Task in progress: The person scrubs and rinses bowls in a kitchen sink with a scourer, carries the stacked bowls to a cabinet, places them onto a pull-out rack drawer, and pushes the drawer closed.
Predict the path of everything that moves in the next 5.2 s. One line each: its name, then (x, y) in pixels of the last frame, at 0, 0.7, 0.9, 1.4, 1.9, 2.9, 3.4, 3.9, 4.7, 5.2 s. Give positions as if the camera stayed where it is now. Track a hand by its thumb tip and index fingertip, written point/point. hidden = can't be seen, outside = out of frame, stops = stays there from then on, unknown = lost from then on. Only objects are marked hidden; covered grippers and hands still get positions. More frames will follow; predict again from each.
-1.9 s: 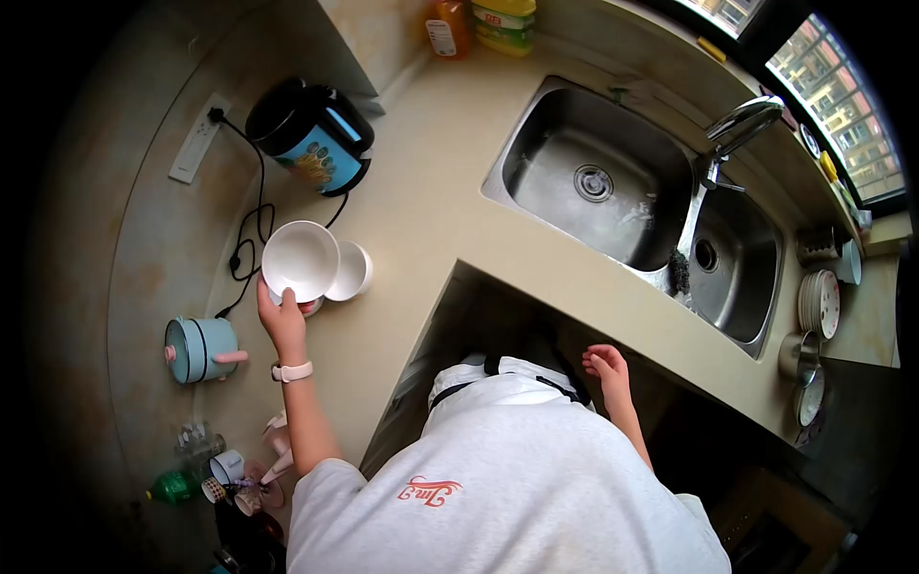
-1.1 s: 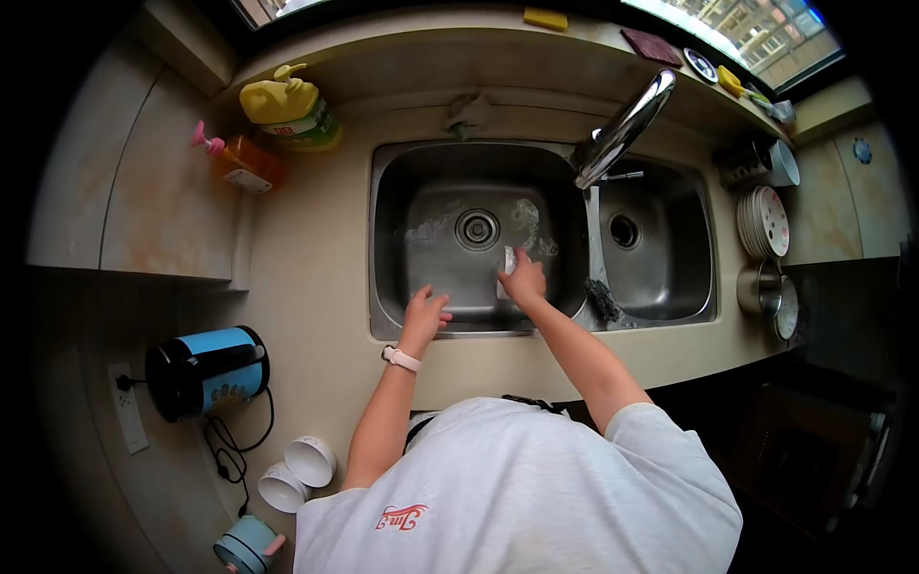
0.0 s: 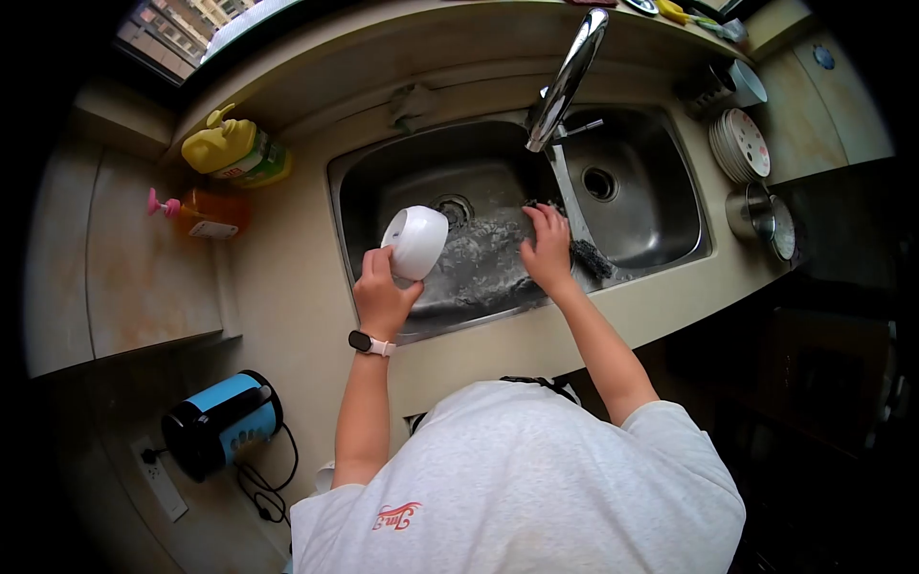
white ceramic bowl: (415, 241) (409, 284) (420, 289) (424, 293) (413, 284) (435, 322) (428, 309) (424, 339) (447, 318) (439, 283)
steel wool scourer: (592, 260) (498, 255) (421, 286) (424, 307) (438, 274) (402, 303) (405, 334) (421, 335) (412, 330) (469, 286)
left hand: (414, 279)/(393, 250) (408, 318)/(392, 298) (424, 324)/(408, 302) (432, 327)/(406, 309) (416, 319)/(392, 303) (416, 353)/(431, 315) (410, 345)/(414, 300) (396, 359)/(425, 324) (429, 352)/(424, 314) (420, 302)/(416, 281)
right hand: (529, 239)/(528, 208) (490, 273)/(497, 252) (437, 299)/(429, 282) (436, 318)/(437, 315) (448, 290)/(442, 277) (416, 326)/(414, 314) (422, 340)/(419, 336) (410, 319)/(408, 311) (423, 327)/(421, 324) (464, 263)/(458, 260)

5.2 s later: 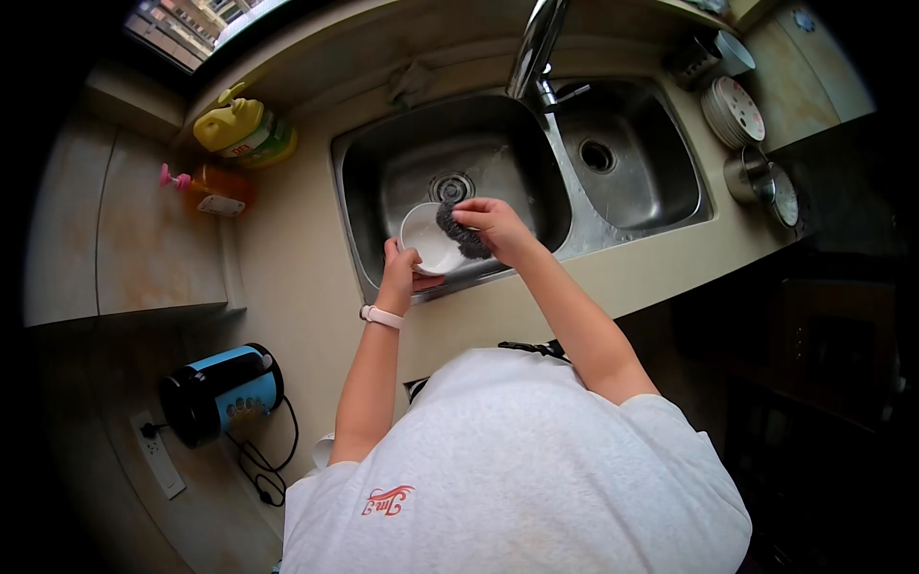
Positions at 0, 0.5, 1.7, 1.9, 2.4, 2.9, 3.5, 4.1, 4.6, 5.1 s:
white ceramic bowl: (435, 238) (439, 236) (413, 192) (398, 174) (392, 201) (425, 208) (402, 219) (419, 246) (413, 214) (415, 229)
steel wool scourer: (462, 231) (518, 210) (528, 189) (529, 177) (590, 226) (587, 214) (587, 214) (583, 210) (573, 200) (442, 235)
left hand: (416, 255)/(414, 239) (435, 235)/(437, 242) (406, 209)/(392, 185) (391, 198)/(376, 168) (390, 215)/(362, 201) (413, 235)/(427, 211) (353, 230)/(410, 196) (370, 252)/(409, 223) (428, 224)/(388, 184) (368, 216)/(413, 197)
right hand: (457, 212)/(452, 210) (508, 224)/(517, 210) (524, 204)/(529, 191) (529, 198)/(533, 176) (596, 241)/(590, 215) (499, 218)/(504, 191) (457, 234)/(457, 217) (580, 221)/(601, 199) (566, 205)/(574, 189) (452, 241)/(444, 231)

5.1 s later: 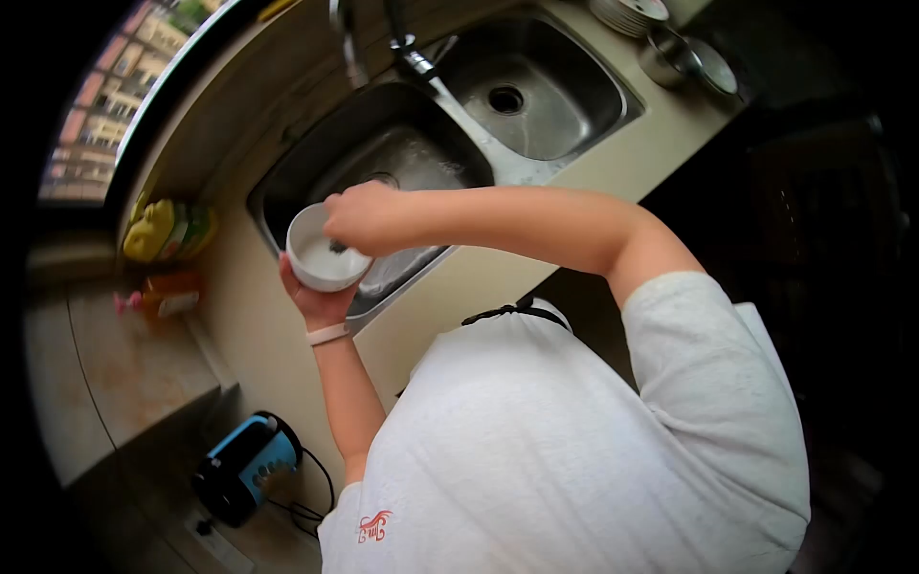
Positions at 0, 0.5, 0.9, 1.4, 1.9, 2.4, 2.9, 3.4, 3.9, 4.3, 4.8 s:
white ceramic bowl: (329, 247) (321, 271) (336, 258) (328, 269) (277, 276) (291, 268) (307, 265) (316, 249) (328, 252) (320, 269) (340, 266)
steel wool scourer: (339, 244) (327, 267) (329, 241) (337, 287) (269, 260) (293, 278) (317, 286) (328, 269) (334, 221) (341, 183) (305, 274)
left hand: (279, 257)/(317, 219) (276, 277)/(313, 239) (287, 260)/(320, 227) (284, 265)/(312, 236) (218, 304)/(248, 250) (239, 287)/(270, 240) (253, 282)/(285, 237) (271, 260)/(301, 220) (276, 263)/(310, 221) (269, 288)/(305, 232) (291, 299)/(314, 240)
right hand: (364, 243)/(354, 237) (329, 255)/(326, 253) (357, 245)/(350, 239) (353, 275)/(350, 273) (299, 256)/(299, 254) (314, 264)/(315, 266) (339, 275)/(334, 270) (336, 258)/(336, 257) (331, 235)/(333, 237) (350, 185)/(349, 182) (321, 271)/(324, 263)

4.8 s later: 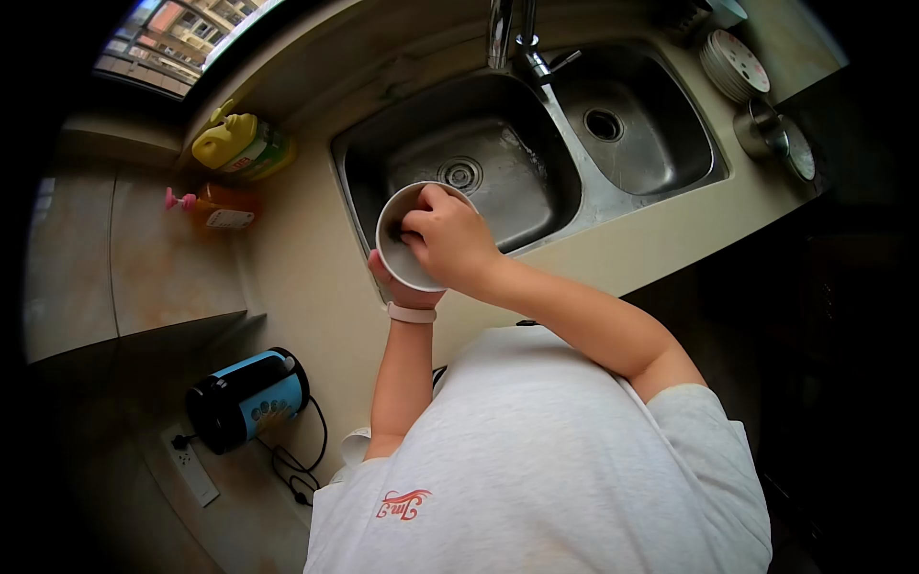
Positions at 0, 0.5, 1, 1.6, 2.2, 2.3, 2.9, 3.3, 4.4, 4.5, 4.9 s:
white ceramic bowl: (425, 237) (429, 238) (423, 235) (427, 236) (449, 233) (438, 232) (425, 231) (386, 229) (424, 192) (422, 192) (396, 213)
steel wool scourer: (402, 234) (395, 248) (404, 262) (481, 173) (413, 229) (405, 244) (412, 262) (510, 155) (522, 182) stops
left hand: (366, 252)/(405, 203) (370, 267)/(406, 221) (367, 257)/(410, 210) (364, 239)/(438, 187) (387, 230)/(434, 206) (380, 238)/(424, 209) (362, 237)/(409, 202) (364, 218)/(415, 182) (438, 218)/(414, 154) (437, 216)/(411, 155) (338, 231)/(387, 160)
right hand: (409, 236)/(413, 228) (401, 259)/(404, 259) (418, 271)/(418, 272) (472, 174)/(472, 168) (417, 234)/(418, 234) (419, 248)/(419, 250) (420, 254)/(417, 253) (509, 139)/(519, 109) (524, 181)/(542, 171) (529, 181)/(541, 167) (549, 169)/(532, 159)

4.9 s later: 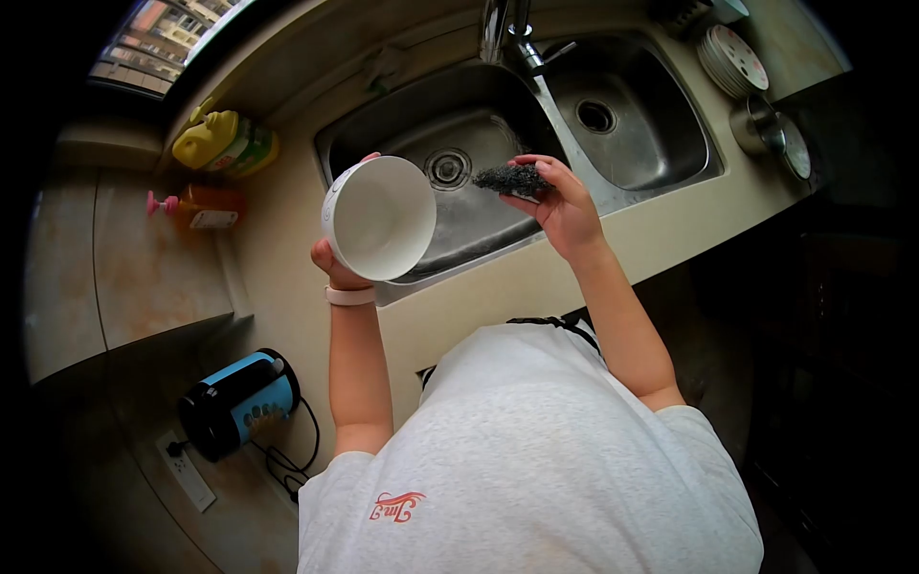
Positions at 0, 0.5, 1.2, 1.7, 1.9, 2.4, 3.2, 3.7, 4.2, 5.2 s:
white ceramic bowl: (381, 218) (414, 214) (426, 221) (432, 230) (416, 218) (386, 222) (455, 207) (448, 188) (448, 200) (455, 205)
steel wool scourer: (513, 181) (478, 216) (465, 208) (443, 217) (490, 200) (580, 173) (598, 110) stops
left hand: (319, 241)/(371, 161) (357, 248)/(382, 181) (421, 256)/(405, 181) (446, 267)/(413, 186) (429, 257)/(394, 183) (376, 248)/(366, 205) (440, 204)/(443, 208) (434, 209)/(443, 191) (431, 211)/(434, 206) (441, 206)/(451, 212)
right hand: (542, 169)/(524, 157) (448, 230)/(454, 206) (465, 224)/(466, 205) (455, 229)/(450, 221) (430, 246)/(428, 233) (573, 177)/(576, 164) (553, 204)/(560, 181) (543, 187)/(554, 162) (454, 188)/(460, 192) (462, 179)/(446, 199)

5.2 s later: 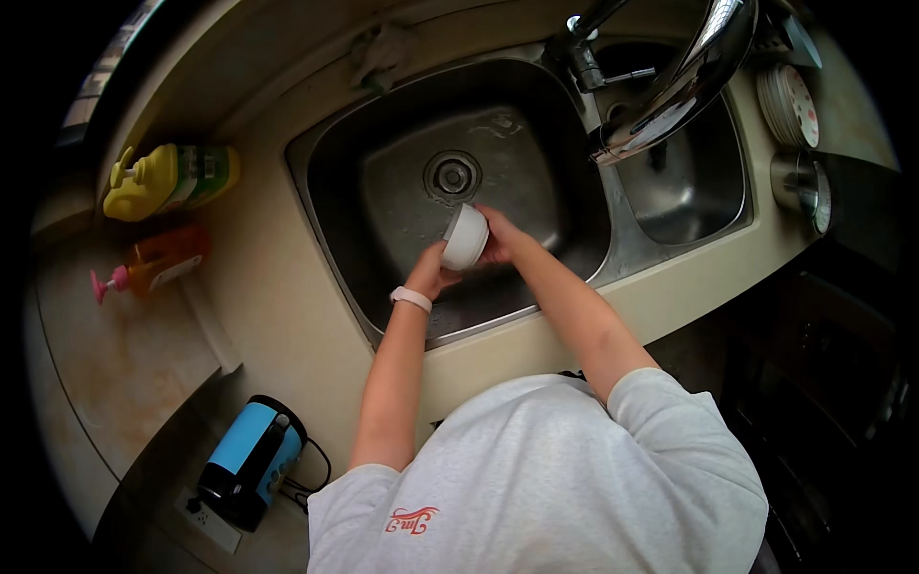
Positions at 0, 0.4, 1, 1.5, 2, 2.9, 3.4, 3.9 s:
white ceramic bowl: (465, 237) (454, 239) (469, 237) (528, 247) (496, 322) (506, 371) (497, 349) (464, 324)
steel wool scourer: (655, 155) (655, 155) (641, 143) (656, 190) (601, 253) (491, 363) (545, 286) (506, 359)
left hand: (451, 243)/(461, 245) (444, 256)/(449, 240) (444, 239)/(469, 222) (505, 245)/(539, 229) (446, 322)/(477, 287) (505, 381)/(477, 318) (446, 326)/(434, 358) (393, 326)/(427, 315)
right hand: (475, 204)/(454, 224) (496, 206)/(488, 197) (641, 152)/(645, 133) (647, 219)/(661, 165) (540, 300)/(519, 248) (497, 334)/(478, 354) (570, 245)/(533, 259) (500, 372)/(497, 357)

